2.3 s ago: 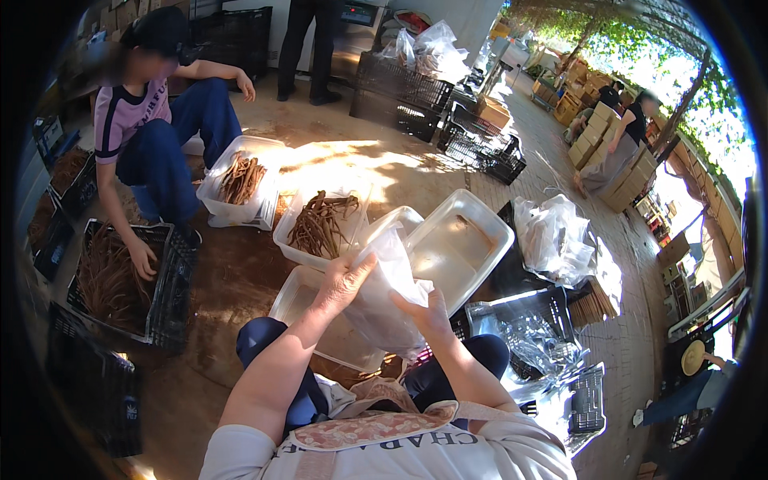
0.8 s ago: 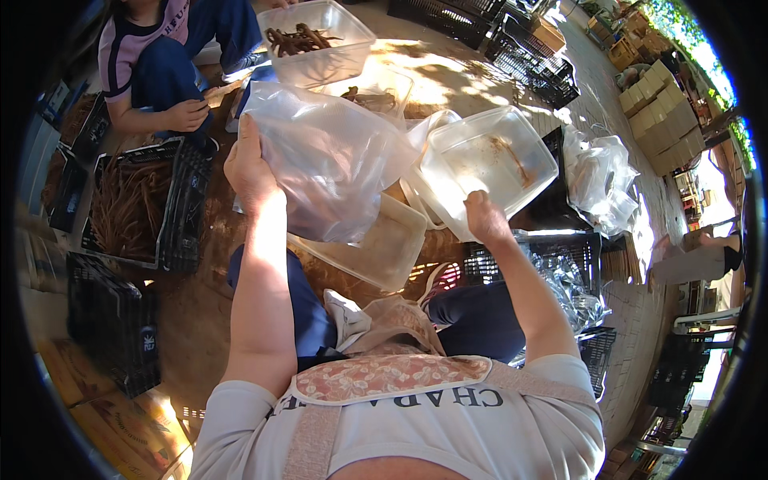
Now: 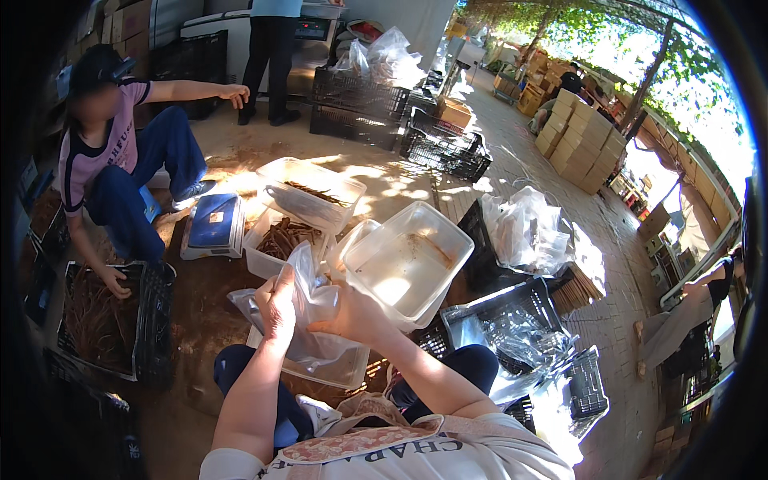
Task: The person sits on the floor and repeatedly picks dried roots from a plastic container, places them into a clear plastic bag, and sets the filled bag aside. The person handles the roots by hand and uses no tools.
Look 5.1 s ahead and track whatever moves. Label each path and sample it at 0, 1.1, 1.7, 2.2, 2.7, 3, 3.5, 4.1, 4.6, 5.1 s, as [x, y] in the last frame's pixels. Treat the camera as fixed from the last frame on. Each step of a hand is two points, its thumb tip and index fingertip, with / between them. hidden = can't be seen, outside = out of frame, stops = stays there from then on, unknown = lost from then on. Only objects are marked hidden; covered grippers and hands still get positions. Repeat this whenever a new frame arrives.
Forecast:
clear plastic bag of dried roots: [300, 312] [450, 216] [397, 221] [393, 215] stops
translucent plastic tub for roots: [310, 196] [310, 196] [310, 196] [301, 193] [279, 211] [247, 292] [280, 352] [295, 334] [284, 344] [290, 339]
clear plastic bag: hidden hidden hidden hidden hidden hidden hidden [481, 364] [484, 368] [499, 345]
left hand: [284, 265]/[291, 291] [253, 287]/[256, 286] [251, 287]/[259, 287] [248, 301]/[256, 299] [225, 306]/[230, 305] [190, 296]/[216, 309] [271, 391]/[273, 391] [310, 359]/[317, 360] [287, 383]/[300, 396] [287, 380]/[299, 391]
right hand: [313, 325]/[331, 287] [467, 177]/[476, 185] [407, 181]/[416, 193] [319, 200]/[326, 190] [296, 215]/[305, 213] [264, 327]/[271, 322] [301, 404]/[301, 401] [480, 373]/[490, 362] [466, 384]/[468, 378] [504, 362]/[503, 363]

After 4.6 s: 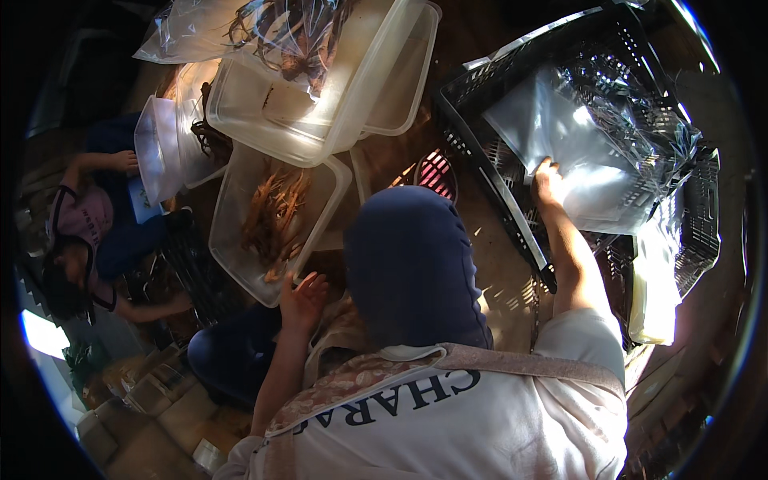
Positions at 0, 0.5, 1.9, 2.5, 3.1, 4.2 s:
translucent plastic tub for roots: [278, 218] [277, 212] [275, 207] [271, 222] [242, 268] [242, 268]
clear plastic bag: [570, 150] [583, 123] [685, 140] [601, 169] [172, 318] [166, 330]
left hand: [287, 272]/[314, 272] [286, 269]/[310, 267] [285, 269]/[299, 261] [300, 268]/[322, 272] [139, 333]/[145, 297] [133, 376]/[149, 357]
right hand: [546, 175]/[548, 164] [594, 157]/[593, 155] [707, 175]/[709, 180] [698, 116]/[700, 152] [31, 290]/[51, 258] [136, 345]/[118, 342]

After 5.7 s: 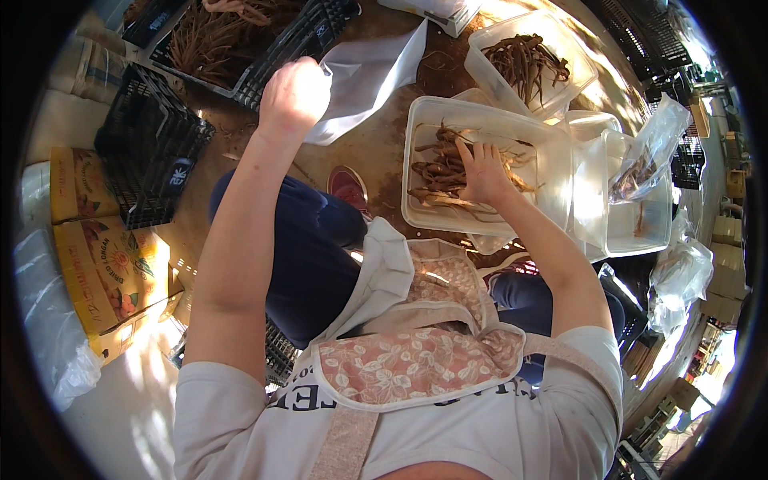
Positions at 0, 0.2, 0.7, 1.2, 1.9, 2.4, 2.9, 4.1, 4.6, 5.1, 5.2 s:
clear plastic bag: [362, 82] [388, 60] [393, 71] [396, 70] [422, 85] [395, 121] [402, 122] [528, 129] [551, 143] [519, 149] [513, 144]
bunch of dried brown roots: [462, 156] [471, 159] [478, 169] [507, 155] [566, 145] [506, 148] [509, 156] [544, 219] [508, 192] [491, 172] [496, 177]
left hand: [320, 75]/[316, 78] [328, 49]/[312, 70] [362, 54]/[338, 70] [367, 54]/[347, 67] [391, 68]/[374, 78] [463, 131]/[459, 133] [475, 130]/[468, 133] [542, 98]/[520, 99] [536, 185]/[541, 164] [450, 178]/[477, 139] [425, 154]/[431, 113]
right hand: [462, 198]/[463, 139] [463, 175]/[478, 131] [465, 183]/[475, 141] [502, 168]/[504, 126] [574, 157]/[591, 130] [521, 153]/[525, 123] [511, 148]/[526, 120] [547, 249]/[554, 166] [520, 176]/[520, 158] [513, 153]/[529, 134] [526, 157]/[538, 134]

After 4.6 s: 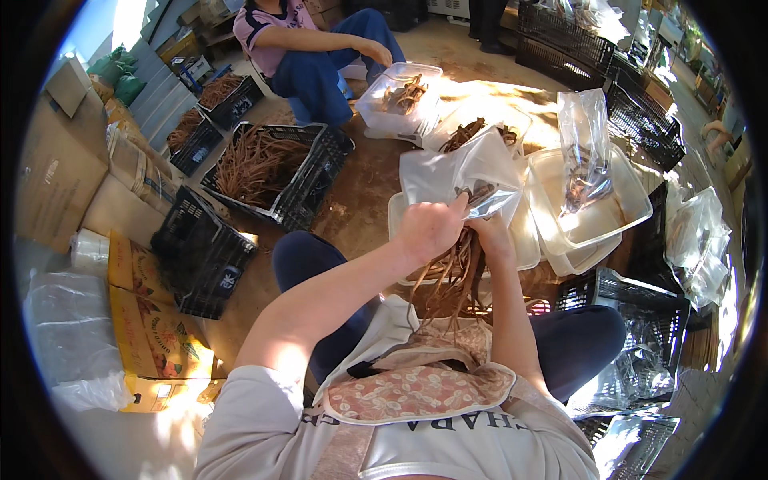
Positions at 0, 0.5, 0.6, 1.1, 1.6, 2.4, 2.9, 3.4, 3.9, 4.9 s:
clear plastic bag: [462, 180] [446, 196] [448, 197] [458, 208] [438, 237] [425, 247] [456, 252] [454, 253] [438, 246] [454, 232]
bunch of dried brown roots: [462, 234] [451, 228] [451, 228] [462, 219] [444, 233] [426, 239] [462, 241] [459, 240] [429, 231] [449, 225]
left hand: [464, 213]/[465, 199] [407, 232]/[415, 200] [390, 223]/[388, 196] [416, 228]/[406, 239] [433, 297]/[425, 301] [411, 303]/[411, 307] [426, 310]/[422, 312] [433, 308]/[430, 310] [448, 299]/[444, 301] [492, 261]/[481, 267]
right hand: [459, 216]/[462, 207] [455, 205]/[468, 189] [460, 202]/[470, 184] [487, 198]/[486, 187] [457, 209]/[460, 206] [428, 235]/[427, 222] [450, 237]/[458, 230] [439, 248]/[446, 269] [416, 234]/[413, 238] [445, 230]/[448, 227]

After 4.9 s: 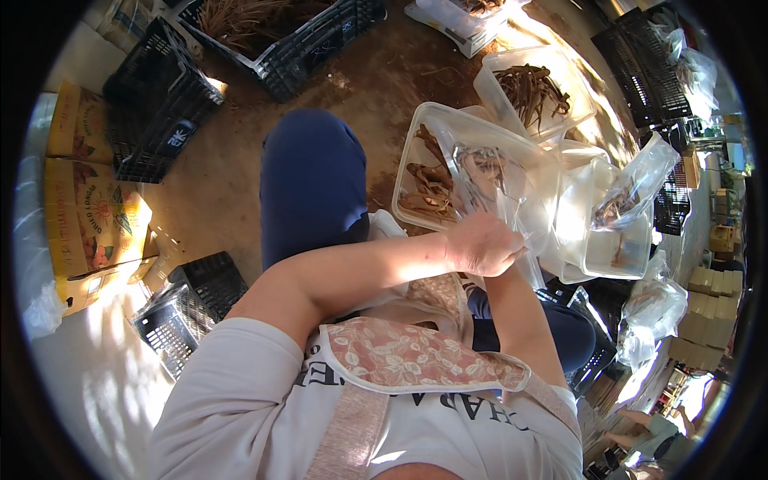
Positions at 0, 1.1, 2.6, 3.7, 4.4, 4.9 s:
clear plastic bag: [492, 192] [464, 206] [505, 101] [413, 83] [509, 127] [526, 208]
bunch of dried brown roots: [480, 172] [454, 180] [476, 110] [422, 101] [491, 166] [521, 200]
bunch of dried brown roots: [428, 186] [428, 186] [428, 186] hidden [657, 231] [614, 328]
left hand: [519, 251]/[503, 247] [477, 275]/[459, 268] outside outside/[359, 4] [532, 24]/[520, 39] [532, 165]/[516, 168]
right hand: [475, 175]/[476, 171] [452, 183]/[444, 189] [575, 187]/[572, 183] [450, 196]/[462, 150] [664, 248]/[645, 184] [622, 329]/[600, 256]

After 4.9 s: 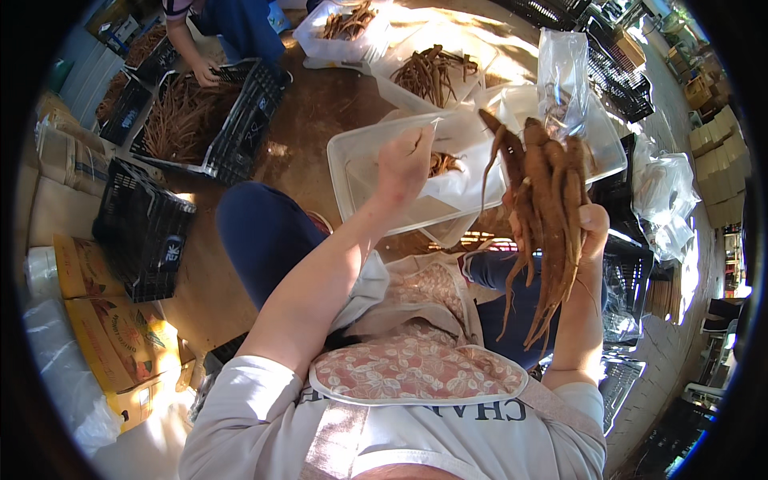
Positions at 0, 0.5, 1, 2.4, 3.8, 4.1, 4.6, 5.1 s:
clear plastic bag: [450, 168] [421, 176] [426, 195] [429, 189] [422, 198] [429, 195] [432, 191] [443, 202]
bunch of dried brown roots: [442, 164] [424, 167] hidden hidden hidden hidden hidden hidden
bunch of dried brown roots: [542, 210] [515, 153] [413, 183] hidden [411, 189] [418, 186] [429, 182] [439, 178]
left hand: [430, 130]/[423, 141] [411, 143]/[412, 159] [391, 149]/[410, 157] [438, 174]/[432, 183] [390, 157]/[391, 170] [408, 163]/[409, 173] [413, 166]/[412, 173] [428, 175]/[427, 174]
right hand: [585, 213]/[523, 163] [471, 207]/[536, 139] [448, 227]/[432, 155] [415, 205]/[410, 187] [418, 173]/[422, 166] [402, 196]/[404, 188] [401, 193]/[396, 184] [406, 199]/[410, 195]

